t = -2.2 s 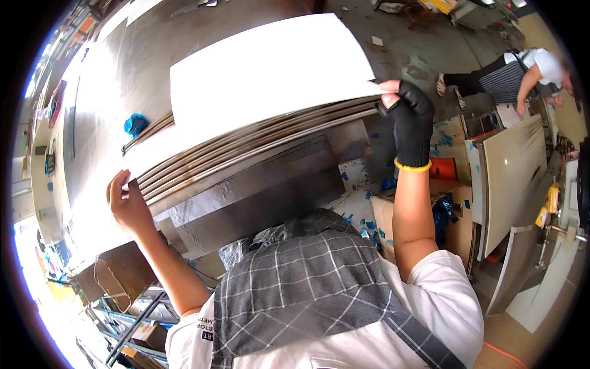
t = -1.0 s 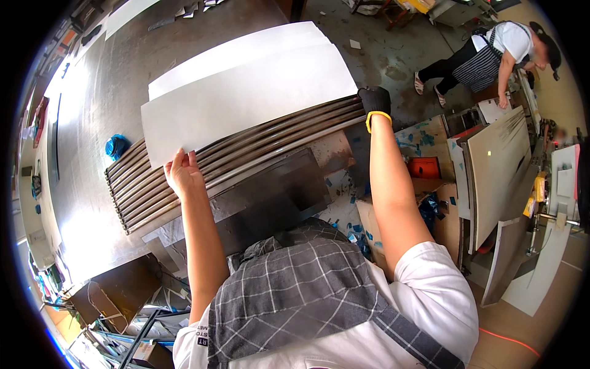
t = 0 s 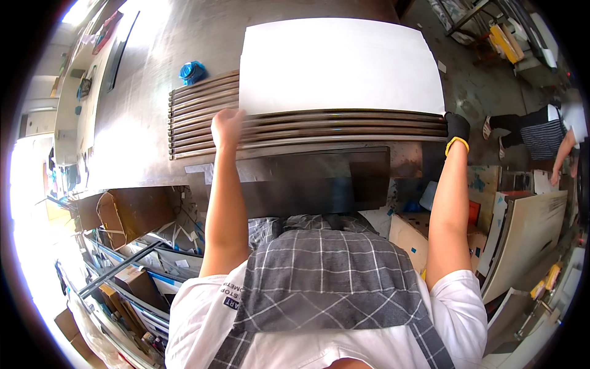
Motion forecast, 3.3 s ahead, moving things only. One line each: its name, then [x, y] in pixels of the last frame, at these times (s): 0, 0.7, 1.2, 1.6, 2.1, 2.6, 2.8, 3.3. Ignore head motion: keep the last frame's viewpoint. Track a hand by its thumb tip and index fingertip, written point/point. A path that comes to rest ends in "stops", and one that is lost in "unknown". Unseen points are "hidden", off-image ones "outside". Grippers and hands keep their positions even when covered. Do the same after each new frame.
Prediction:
left hand: [242, 113]/[238, 116] [249, 132]/[244, 135] [271, 176]/[264, 166] [272, 175]/[263, 166] [273, 174]/[263, 166] [237, 119]/[231, 116] [238, 113]/[232, 115] [238, 109]/[235, 112]
right hand: [444, 113]/[444, 119] [433, 130]/[427, 137] [387, 155]/[381, 158] [378, 151]/[387, 153] [384, 175]/[385, 173] [442, 130]/[441, 131] [447, 112]/[447, 115] [444, 112]/[443, 117]

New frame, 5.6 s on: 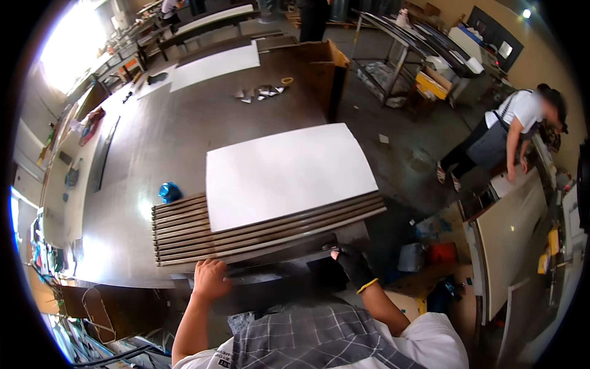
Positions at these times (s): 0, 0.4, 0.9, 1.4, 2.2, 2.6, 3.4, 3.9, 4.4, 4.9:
thin sheet, white on one side and black on the other: [277, 281] [261, 284] [260, 250] [292, 183] [287, 188] [285, 192] [290, 191] stops
left hand: [230, 281]/[225, 272] [186, 294]/[186, 289] [162, 265]/[162, 257] [225, 210]/[222, 210] [226, 225]/[221, 223] [210, 231]/[211, 234] [212, 234]/[207, 238] [244, 274]/[235, 264] stops
right hand: [333, 254]/[329, 250] [331, 249]/[330, 249] [365, 217]/[361, 214] [380, 178]/[379, 181] [380, 189]/[384, 193] [379, 189]/[382, 192] [383, 187]/[386, 188] [337, 233]/[335, 240] [336, 234]/[334, 240] [335, 246]/[338, 242]

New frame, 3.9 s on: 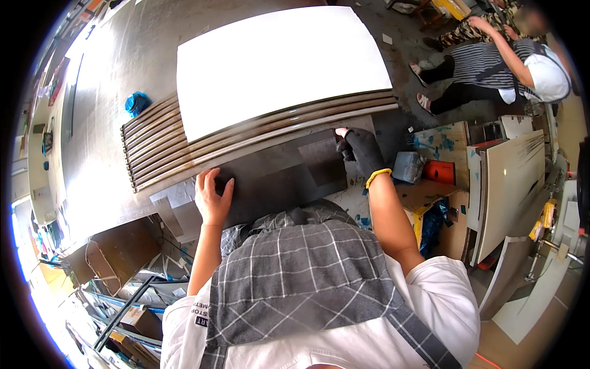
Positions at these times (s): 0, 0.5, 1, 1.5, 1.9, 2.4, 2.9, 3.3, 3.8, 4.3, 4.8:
thin sheet, white on one side and black on the other: [272, 176] [274, 176] [273, 178] [267, 185] [256, 186] [249, 194] [244, 154] [276, 67] [287, 80] [285, 85] [284, 91]
left hand: [230, 181]/[218, 171] [233, 181]/[222, 172] [231, 180]/[218, 170] [202, 193]/[199, 179] [184, 207]/[185, 201] [161, 238]/[162, 232] [124, 212]/[127, 207] [154, 128]/[144, 136] [197, 118]/[196, 114] [191, 133]/[191, 125] [191, 139]/[191, 140]
right hand: [341, 130]/[338, 138] [339, 130]/[337, 137] [339, 145]/[342, 140] [340, 162]/[335, 156] [333, 144]/[328, 144] [332, 146]/[328, 144] [370, 140]/[370, 139] [409, 80]/[408, 76] [396, 87]/[398, 93] [394, 93]/[397, 96] [393, 95]/[392, 98]

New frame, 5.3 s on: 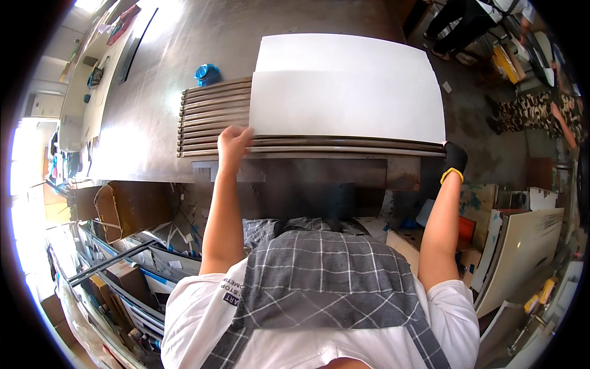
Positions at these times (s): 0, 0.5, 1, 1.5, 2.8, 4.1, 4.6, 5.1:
thin sheet, white on one side and black on the other: [309, 189] [309, 189] [309, 189] [315, 187] [308, 196] [301, 188] [363, 113] [361, 116]
left hand: [250, 130]/[249, 133] [253, 132]/[247, 129] [257, 142]/[253, 140] [276, 180]/[268, 168] [274, 179]/[266, 163] [183, 178]/[185, 173] [255, 120]/[250, 126] [269, 130]/[262, 133]
right hand: [445, 141]/[446, 147] [446, 141]/[447, 146] [449, 149]/[449, 155] [388, 174]/[388, 171] [371, 201]/[375, 199] [410, 181]/[409, 176] [463, 145]/[463, 135] [454, 147]/[452, 150]

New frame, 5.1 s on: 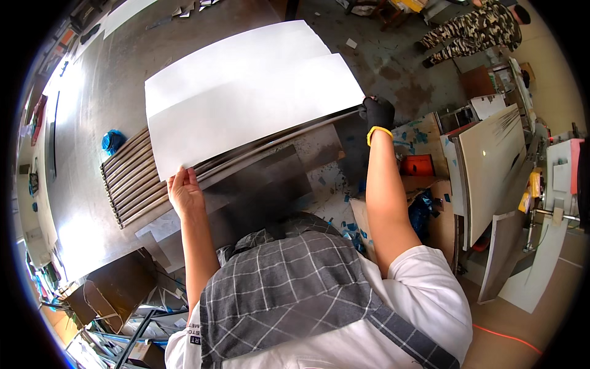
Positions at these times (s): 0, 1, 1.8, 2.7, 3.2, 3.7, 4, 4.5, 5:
thin sheet, white on one side and black on the other: [258, 113] [244, 113] [244, 114] [251, 106] [244, 114] stops
left hand: [180, 169]/[174, 175] [171, 178]/[171, 182] [173, 181]/[171, 187] [167, 185]/[165, 187] [168, 183]/[166, 182] [166, 182]/[157, 179] [169, 182]/[160, 179] [167, 185]/[164, 183] [171, 226]/[164, 212]
right hand: [367, 98]/[366, 102] [358, 102]/[362, 105] [361, 100]/[364, 106] [361, 101]/[363, 104] [360, 100]/[364, 104] [360, 100]/[365, 105] [361, 99]/[365, 104] [364, 99]/[368, 101] [298, 150]/[300, 156]

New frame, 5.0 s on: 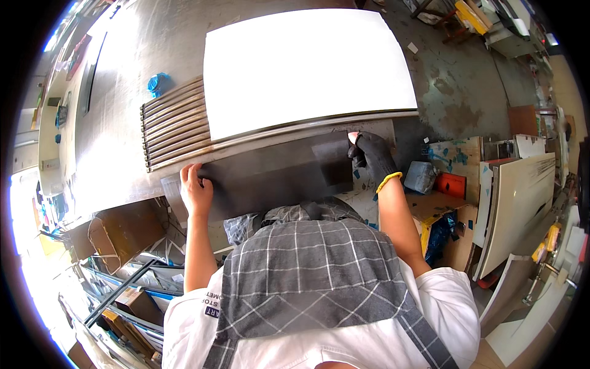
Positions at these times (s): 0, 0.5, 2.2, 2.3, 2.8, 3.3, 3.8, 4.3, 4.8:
thin sheet, white on one side and black on the other: [275, 173] [265, 186] [306, 93] [305, 94] [309, 91] stops
left hand: [203, 181]/[199, 165] [176, 190]/[174, 184] [213, 130]/[220, 125] [213, 131]/[218, 127] [213, 137]/[216, 142] [216, 142]/[215, 148] stops
right hand: [353, 136]/[354, 142] [350, 152]/[355, 152] [420, 113]/[415, 118] stops

